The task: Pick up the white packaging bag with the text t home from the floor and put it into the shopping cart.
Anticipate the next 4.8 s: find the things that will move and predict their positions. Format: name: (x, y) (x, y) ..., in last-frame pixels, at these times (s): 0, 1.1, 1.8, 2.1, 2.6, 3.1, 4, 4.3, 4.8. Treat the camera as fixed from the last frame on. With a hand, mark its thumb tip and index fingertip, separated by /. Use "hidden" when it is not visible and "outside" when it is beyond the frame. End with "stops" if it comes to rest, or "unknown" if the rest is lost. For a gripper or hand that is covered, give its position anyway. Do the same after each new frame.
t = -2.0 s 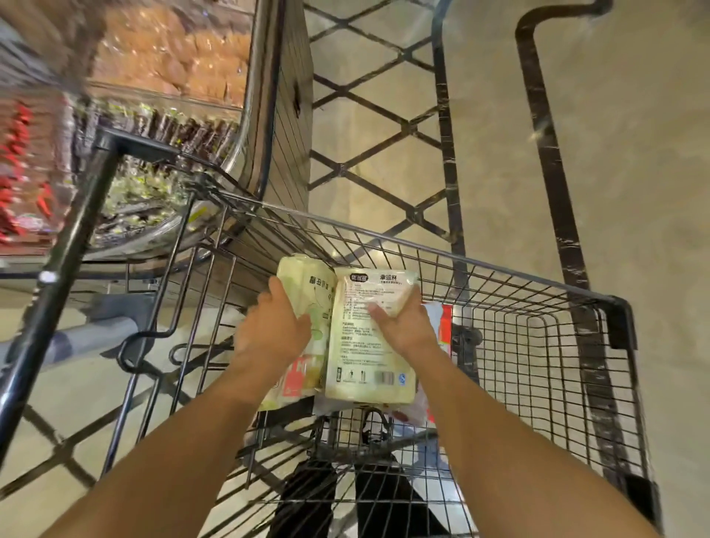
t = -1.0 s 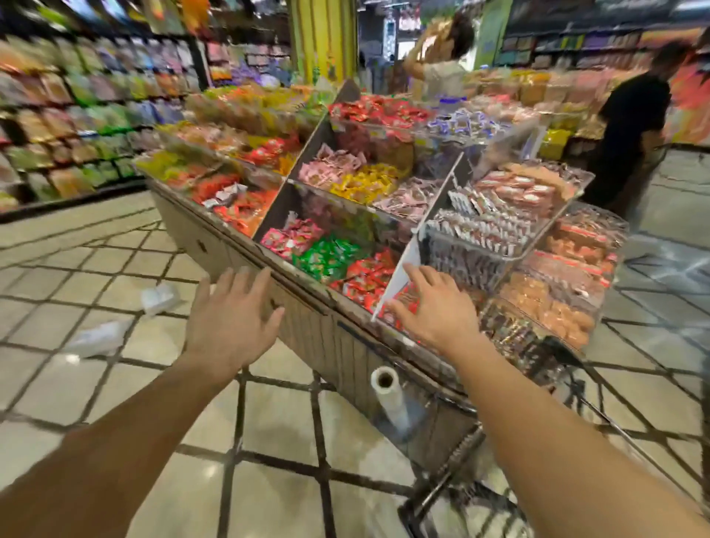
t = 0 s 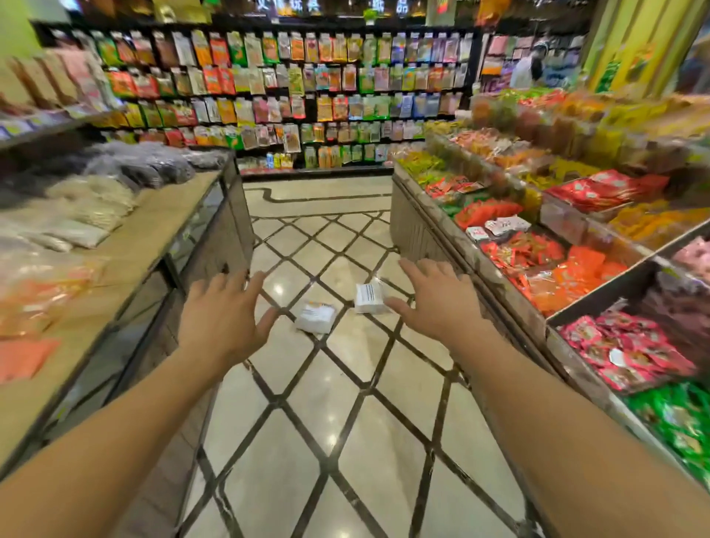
white bag with orange tohome logo: (316, 317) (316, 317) (316, 317) (318, 316) (320, 323) (322, 301) (378, 164) (404, 167) (431, 275)
left hand: (276, 303)/(256, 276) (277, 188)/(270, 183) (301, 270)/(296, 270) (308, 299)/(298, 301) (315, 303)/(306, 311) (315, 282)/(308, 289) (360, 136)/(366, 146) (379, 127)/(400, 144) (398, 194)/(425, 226)
right hand: (385, 296)/(401, 258) (315, 189)/(325, 180) (319, 274)/(328, 273) (321, 304)/(333, 302) (322, 304)/(334, 309) (323, 282)/(337, 286) (369, 139)/(388, 155) (386, 132)/(416, 157) (388, 204)/(409, 268)

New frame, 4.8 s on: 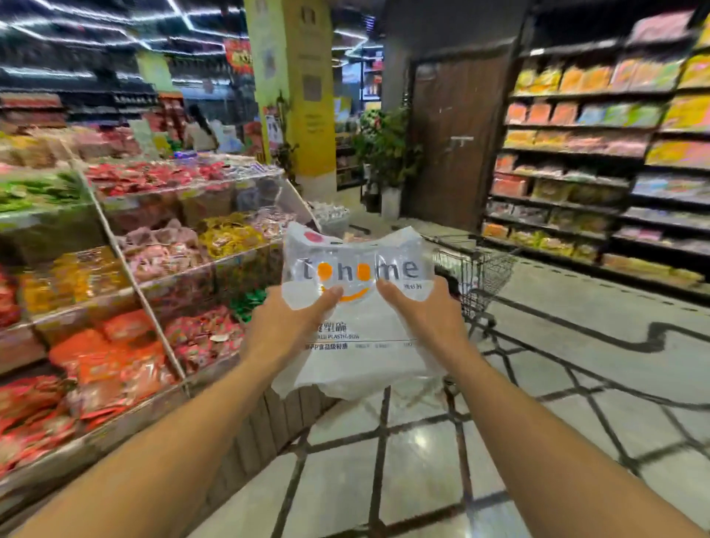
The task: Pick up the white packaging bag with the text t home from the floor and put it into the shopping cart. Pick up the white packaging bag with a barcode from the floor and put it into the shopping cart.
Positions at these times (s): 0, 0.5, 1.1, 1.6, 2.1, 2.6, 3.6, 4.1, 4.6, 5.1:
white bag with orange tohome logo: (355, 313) (487, 272) (534, 226) (522, 214) (476, 226) (458, 255) (463, 257) hidden hidden hidden
left hand: (340, 284)/(315, 308) (489, 243)/(456, 258) (532, 202)/(508, 210) (526, 188)/(506, 205) (478, 204)/(463, 216) (459, 229)/(444, 243) (456, 229)/(439, 232) (446, 196)/(423, 200) (484, 220)/(477, 214) (511, 300)/(532, 334)
right hand: (377, 277)/(412, 276) (516, 245)/(545, 255) (553, 204)/(574, 211) (539, 192)/(554, 196) (488, 200)/(493, 208) (464, 229)/(469, 234) (457, 231)/(452, 231) (441, 199)/(426, 189) (466, 200)/(428, 202) (439, 273)/(407, 263)

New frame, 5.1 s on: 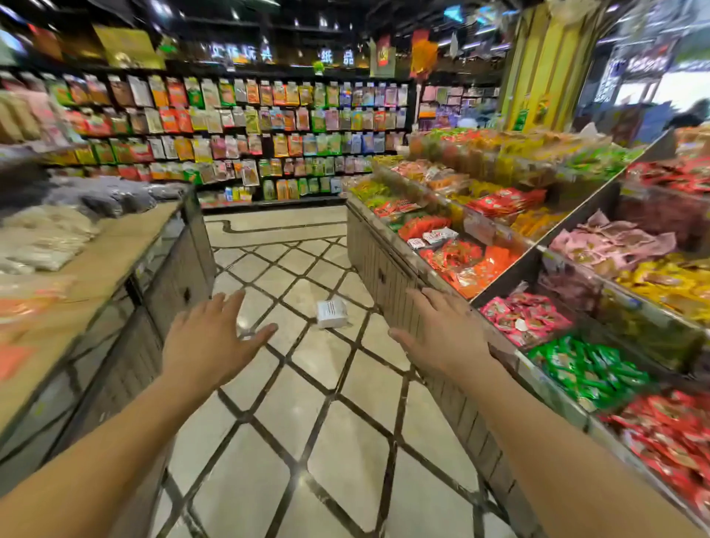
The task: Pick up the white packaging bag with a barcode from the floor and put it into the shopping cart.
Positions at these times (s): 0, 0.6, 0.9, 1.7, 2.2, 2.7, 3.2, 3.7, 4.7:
white bag with barcode and black stripes: (332, 313) (332, 313) (332, 313) (332, 313) (332, 313) (329, 313) (329, 319) (329, 315) (370, 188)
left hand: (277, 322)/(239, 299) (287, 220)/(267, 209) (284, 203)/(271, 199) (308, 198)/(301, 198) (314, 251)/(306, 255) (323, 301)/(314, 302) (328, 306)/(318, 310) (326, 302)/(319, 304) (357, 166)/(366, 173)
right hand: (389, 326)/(406, 286) (334, 221)/(346, 206) (317, 203)/(327, 192) (323, 198)/(330, 194) (330, 256)/(339, 256) (334, 299)/(346, 301) (334, 303)/(343, 308) (334, 299)/(340, 304) (367, 172)/(385, 177)

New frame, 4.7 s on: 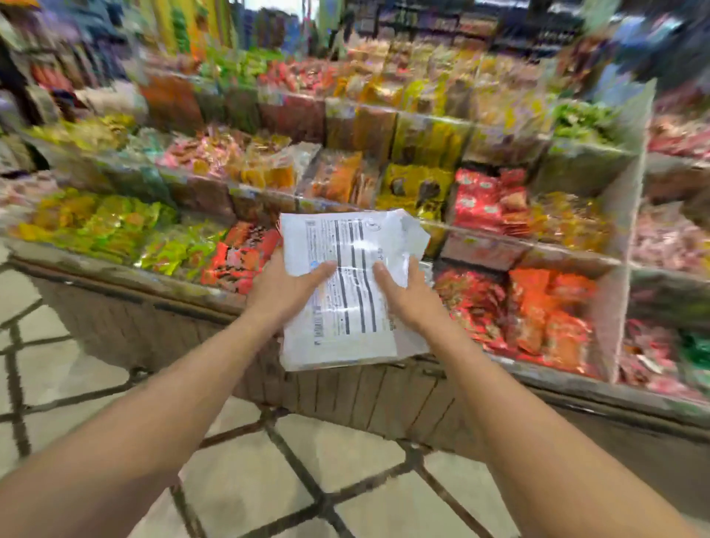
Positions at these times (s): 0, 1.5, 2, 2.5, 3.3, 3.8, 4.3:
white bag with barcode and black stripes: (351, 288) outside hidden outside outside outside outside

